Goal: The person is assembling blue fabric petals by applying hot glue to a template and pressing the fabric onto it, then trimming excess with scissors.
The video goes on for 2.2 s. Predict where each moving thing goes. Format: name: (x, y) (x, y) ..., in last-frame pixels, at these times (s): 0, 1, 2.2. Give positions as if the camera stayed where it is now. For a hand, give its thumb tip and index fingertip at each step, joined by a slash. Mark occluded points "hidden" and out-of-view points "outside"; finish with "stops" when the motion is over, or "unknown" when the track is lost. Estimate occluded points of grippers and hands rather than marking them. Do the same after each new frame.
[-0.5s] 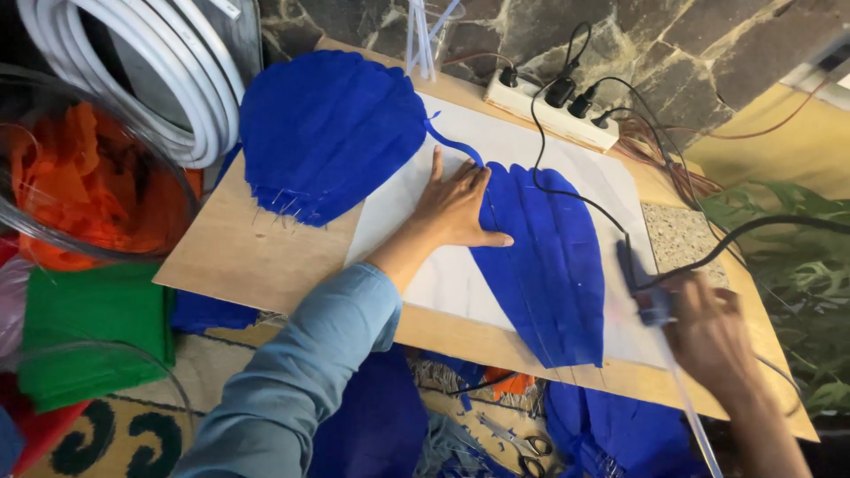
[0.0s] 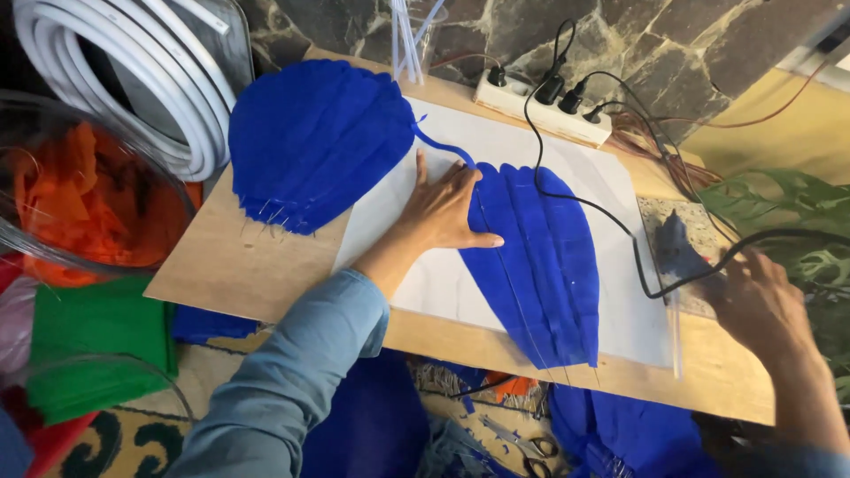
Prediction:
narrow blue fabric strip: (444, 146) (488, 145) (502, 227)
left hand: (498, 244)/(474, 173) (501, 237)/(472, 178) (500, 241)/(482, 191)
right hand: (703, 292)/(718, 263) (489, 165)/(499, 136) (509, 238)/(508, 196)

